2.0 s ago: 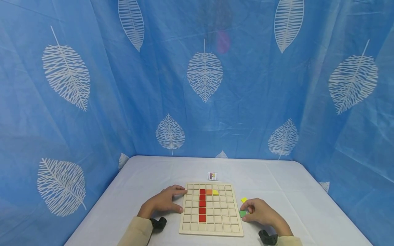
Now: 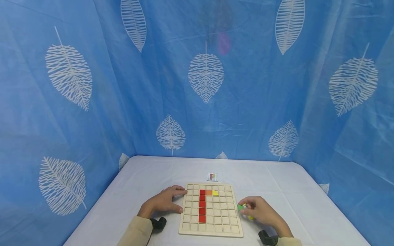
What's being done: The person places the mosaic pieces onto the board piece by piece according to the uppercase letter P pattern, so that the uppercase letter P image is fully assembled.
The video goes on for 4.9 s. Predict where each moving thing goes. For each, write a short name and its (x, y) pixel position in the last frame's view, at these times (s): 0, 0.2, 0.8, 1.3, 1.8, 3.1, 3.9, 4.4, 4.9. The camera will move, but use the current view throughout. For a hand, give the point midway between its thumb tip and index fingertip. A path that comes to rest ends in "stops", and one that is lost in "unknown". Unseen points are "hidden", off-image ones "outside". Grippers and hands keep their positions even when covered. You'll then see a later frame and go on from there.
green square mosaic piece: (241, 207) (240, 204) (236, 192) (230, 187) (223, 184) (214, 195) (211, 201) stops
right hand: (240, 209) (240, 206) (236, 194) (229, 189) (224, 186) (214, 197) (210, 204) stops

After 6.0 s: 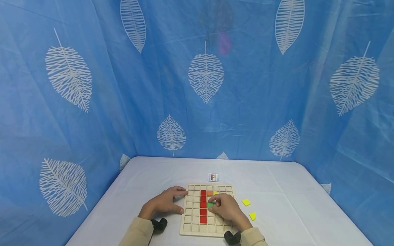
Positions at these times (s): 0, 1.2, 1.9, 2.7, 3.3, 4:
right hand: (209, 208) (212, 200) (224, 193) (241, 193) (248, 195) (251, 210)

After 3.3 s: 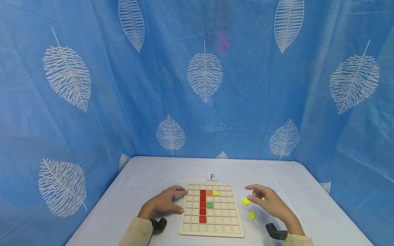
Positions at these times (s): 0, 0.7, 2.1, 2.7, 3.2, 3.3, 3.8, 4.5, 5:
yellow quarter-circle mosaic piece: (252, 215) (252, 215) (252, 215) (252, 215) (252, 215) (252, 215) (252, 216) (244, 206) (238, 197)
right hand: (247, 194) (251, 210) (253, 220) (253, 219) (253, 220) (253, 220) (253, 220) (243, 209) (238, 200)

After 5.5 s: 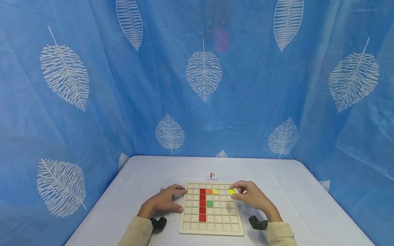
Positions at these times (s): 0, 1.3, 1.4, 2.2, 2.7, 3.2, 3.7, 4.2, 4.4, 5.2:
yellow quarter-circle mosaic piece: (232, 192) (222, 193) (221, 193) (218, 200) (217, 202) stops
right hand: (232, 194) (221, 194) (220, 196) (217, 202) (216, 205) (215, 206) (215, 206) (215, 206) (215, 207) (216, 203)

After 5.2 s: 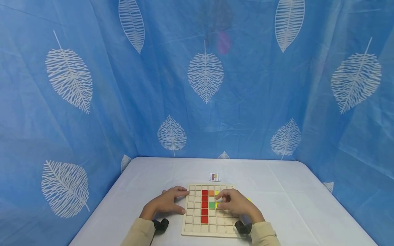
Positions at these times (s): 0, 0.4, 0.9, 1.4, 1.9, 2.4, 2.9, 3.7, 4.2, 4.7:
right hand: (218, 204) (217, 203) (218, 199) (225, 194) (237, 190) (242, 193) (244, 198) (247, 204) stops

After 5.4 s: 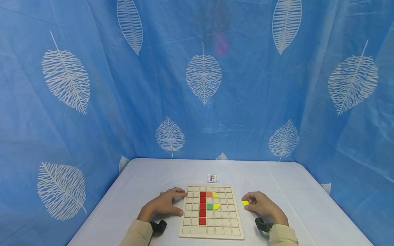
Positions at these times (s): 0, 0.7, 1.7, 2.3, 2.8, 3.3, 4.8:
yellow square mosaic piece: (246, 203) (245, 201) (242, 190) (235, 185) (226, 185) (220, 190) (217, 199)
right hand: (246, 206) (246, 206) (242, 192) (235, 187) (226, 187) (219, 192) (215, 201)

